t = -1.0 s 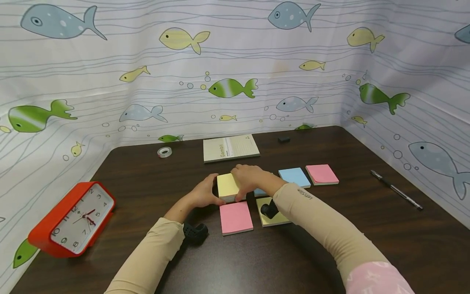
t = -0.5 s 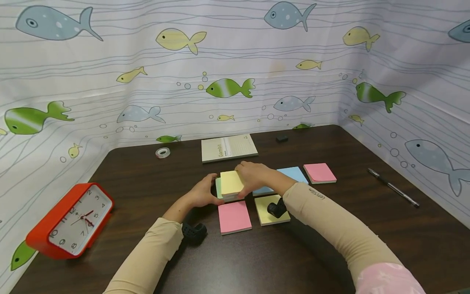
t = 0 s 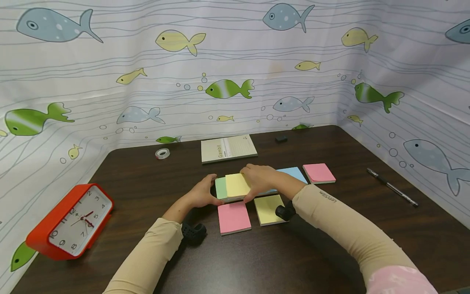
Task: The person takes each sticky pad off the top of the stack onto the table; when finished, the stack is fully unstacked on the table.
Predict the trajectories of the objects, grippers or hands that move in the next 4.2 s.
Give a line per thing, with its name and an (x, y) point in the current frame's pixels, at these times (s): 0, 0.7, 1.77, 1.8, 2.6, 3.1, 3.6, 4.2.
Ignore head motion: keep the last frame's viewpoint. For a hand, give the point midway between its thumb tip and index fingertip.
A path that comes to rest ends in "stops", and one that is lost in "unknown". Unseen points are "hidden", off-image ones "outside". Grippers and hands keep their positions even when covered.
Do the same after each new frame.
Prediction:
yellow sticky note pad: (237, 185) (243, 192) (265, 197) (267, 197) (292, 198) (304, 204) stops
right hand: (238, 187) (244, 194) (267, 200) (268, 200) (294, 202) (306, 206) (300, 197) (270, 190)

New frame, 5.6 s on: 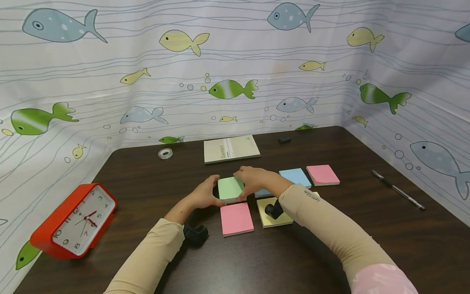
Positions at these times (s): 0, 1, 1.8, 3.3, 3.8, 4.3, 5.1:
green sticky note pad: (231, 188) (232, 184) (250, 184) (271, 191) (281, 194) (292, 195) (315, 193)
right hand: (231, 188) (232, 186) (250, 186) (272, 193) (282, 197) (293, 198) (317, 196)

